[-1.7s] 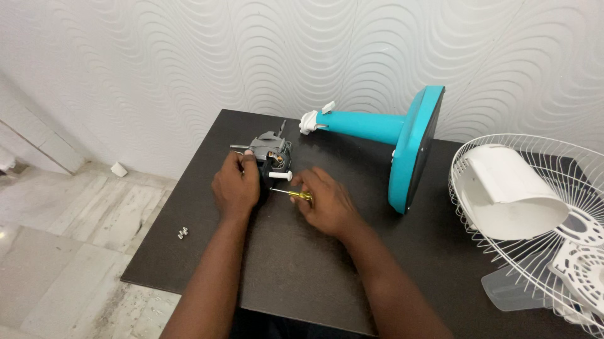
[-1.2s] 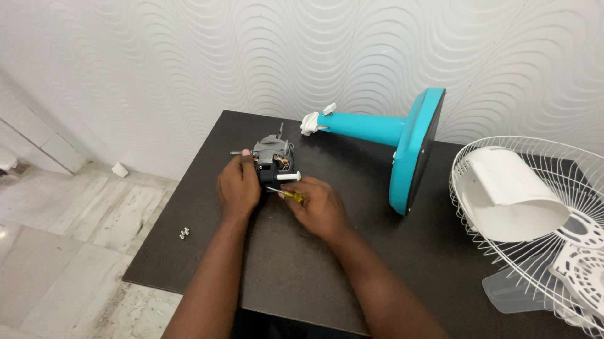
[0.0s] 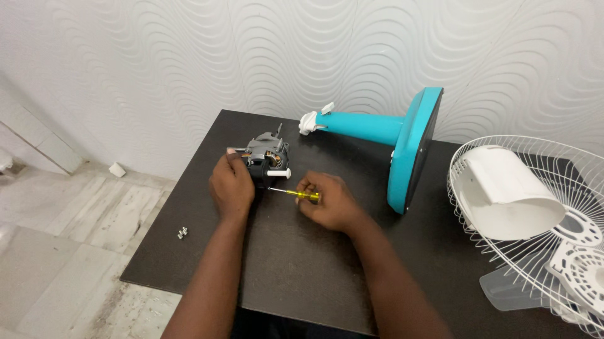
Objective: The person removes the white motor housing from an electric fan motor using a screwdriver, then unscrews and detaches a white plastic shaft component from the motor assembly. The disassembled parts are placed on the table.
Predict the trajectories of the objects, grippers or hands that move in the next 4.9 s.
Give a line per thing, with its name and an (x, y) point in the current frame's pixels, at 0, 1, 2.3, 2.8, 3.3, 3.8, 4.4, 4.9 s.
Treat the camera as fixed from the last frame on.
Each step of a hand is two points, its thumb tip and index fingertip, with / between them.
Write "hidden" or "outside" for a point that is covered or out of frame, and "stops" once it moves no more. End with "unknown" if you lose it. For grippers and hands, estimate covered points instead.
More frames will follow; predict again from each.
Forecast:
yellow-handled screwdriver: (297, 193) (301, 193) (300, 191) (299, 192) (287, 192) (291, 182) (293, 189) (296, 189)
left hand: (231, 149)/(243, 164) (234, 150)/(245, 169) (237, 152)/(248, 170) (238, 150)/(248, 165) (245, 152)/(252, 168) (256, 149)/(259, 168) (240, 149)/(243, 166) (232, 149)/(235, 162)
right hand: (300, 202)/(302, 191) (301, 199)/(300, 189) (295, 199)/(299, 175) (292, 202)/(298, 181) (281, 198)/(285, 191) (286, 193)/(288, 190) (296, 200)/(299, 187) (299, 195)/(301, 193)

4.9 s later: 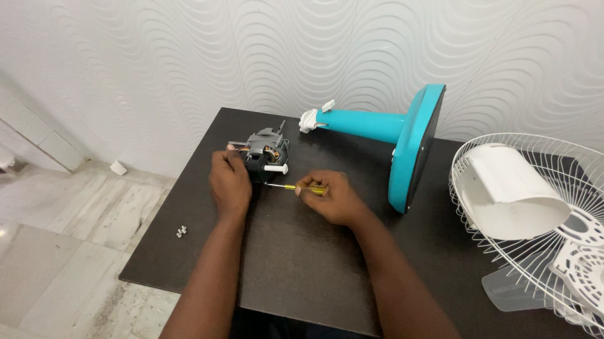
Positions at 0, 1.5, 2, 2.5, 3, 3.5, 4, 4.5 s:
left hand: (232, 147)/(235, 160) (234, 150)/(242, 163) (234, 149)/(241, 158) (237, 150)/(243, 159) (237, 150)/(244, 161) (236, 149)/(243, 158) (238, 145)/(236, 155) (251, 148)/(243, 153)
right hand: (299, 194)/(301, 191) (294, 189)/(298, 184) (294, 197)/(296, 177) (296, 196)/(298, 169) (293, 197)/(299, 169) (297, 195)/(298, 176) (294, 197)/(297, 183) (287, 195)/(296, 189)

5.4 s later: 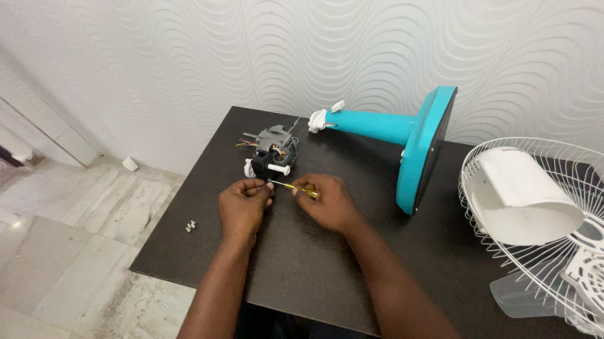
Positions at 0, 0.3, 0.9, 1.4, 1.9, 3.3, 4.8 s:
grey fan motor with black gearbox and white shaft: (274, 151) (274, 148) (275, 148) (277, 144) (278, 144) (278, 145) (290, 155)
yellow-handled screwdriver: (295, 188) (298, 186) (295, 188) (297, 183) (297, 184) (300, 183) (317, 194)
left hand: (269, 188)/(264, 185) (273, 182)/(266, 183) (270, 182)/(262, 179) (273, 176)/(262, 173) (272, 176)/(265, 173) (276, 178)/(269, 175) (292, 167)/(275, 160)
right hand: (296, 194)/(296, 186) (294, 189)/(302, 185) (290, 191)/(296, 185) (292, 184)/(294, 182) (293, 183)/(295, 184) (296, 183)/(298, 165) (295, 181)/(299, 186)

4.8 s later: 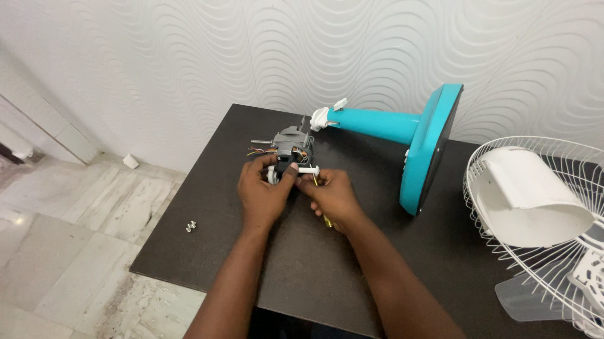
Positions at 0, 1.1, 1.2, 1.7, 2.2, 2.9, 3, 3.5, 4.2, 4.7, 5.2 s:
yellow-handled screwdriver: (319, 193) (319, 195) (319, 195) (320, 195) (320, 195) (322, 194) (321, 193) (322, 198) (315, 192) (308, 186) (308, 181)
left hand: (293, 166)/(276, 158) (292, 167)/(277, 159) (292, 169)/(277, 160) (292, 169)/(277, 160) (293, 169)/(277, 159) (289, 167)/(277, 159) (267, 161)/(262, 160) (290, 196)/(285, 190) (293, 177)/(295, 188) (283, 170)/(286, 184) (278, 167)/(279, 178)
right hand: (296, 180)/(301, 184) (293, 189)/(299, 186) (295, 189)/(301, 187) (295, 188)/(301, 188) (292, 188)/(301, 187) (294, 186)/(299, 185) (295, 188)/(300, 187) (306, 186)/(298, 181) (300, 188)/(294, 186) (306, 189)/(300, 171) (307, 187)/(308, 179)

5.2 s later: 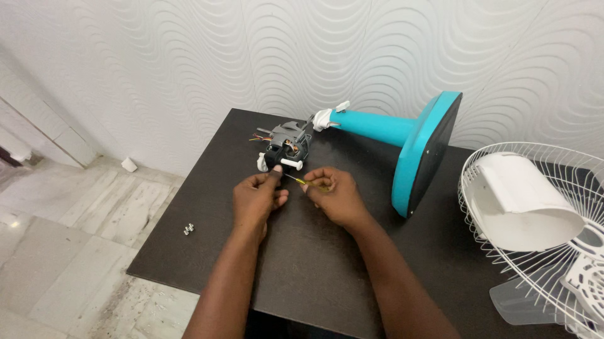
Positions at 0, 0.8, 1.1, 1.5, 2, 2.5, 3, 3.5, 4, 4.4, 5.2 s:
yellow-handled screwdriver: (307, 184) (306, 185) (305, 185) (307, 186) (309, 185) (308, 184) (308, 184) (319, 181) (320, 183) (322, 180) (320, 187)
left hand: (277, 169)/(278, 180) (277, 156)/(279, 177) (277, 156)/(278, 178) (277, 157)/(280, 180) (282, 175)/(267, 146) (281, 171)/(269, 150) (282, 170)/(271, 152) (291, 178)/(278, 166) (298, 178)/(280, 171) (303, 187)/(282, 152) (299, 182)/(280, 163)
right hand: (306, 190)/(307, 182) (308, 188)/(305, 184) (304, 188)/(307, 182) (308, 183)/(310, 176) (305, 184)/(311, 173) (304, 187)/(310, 171) (305, 189)/(310, 171) (314, 185)/(318, 178) (318, 189)/(322, 186) (319, 182)/(321, 176) (316, 190)/(320, 185)

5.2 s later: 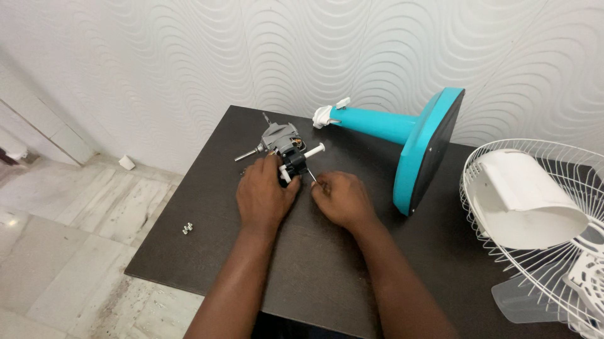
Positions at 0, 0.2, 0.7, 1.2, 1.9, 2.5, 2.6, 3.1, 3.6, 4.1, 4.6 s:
left hand: (297, 180)/(278, 161) (298, 180)/(279, 166) (300, 173)/(280, 168) (302, 172)/(282, 168) (301, 171)/(281, 171) (304, 172)/(280, 173) (304, 174)/(283, 174) (299, 170)/(285, 172) (298, 170)/(286, 168) (303, 183)/(292, 144) (296, 173)/(279, 138)
right hand: (315, 187)/(319, 182) (313, 191)/(317, 187) (311, 177)/(313, 173) (309, 172)/(319, 155) (309, 172)/(311, 153) (307, 168)/(314, 154) (316, 165)/(318, 149) (317, 165)/(316, 174) (312, 175)/(312, 163) (314, 173)/(313, 163) (310, 175)/(314, 177)

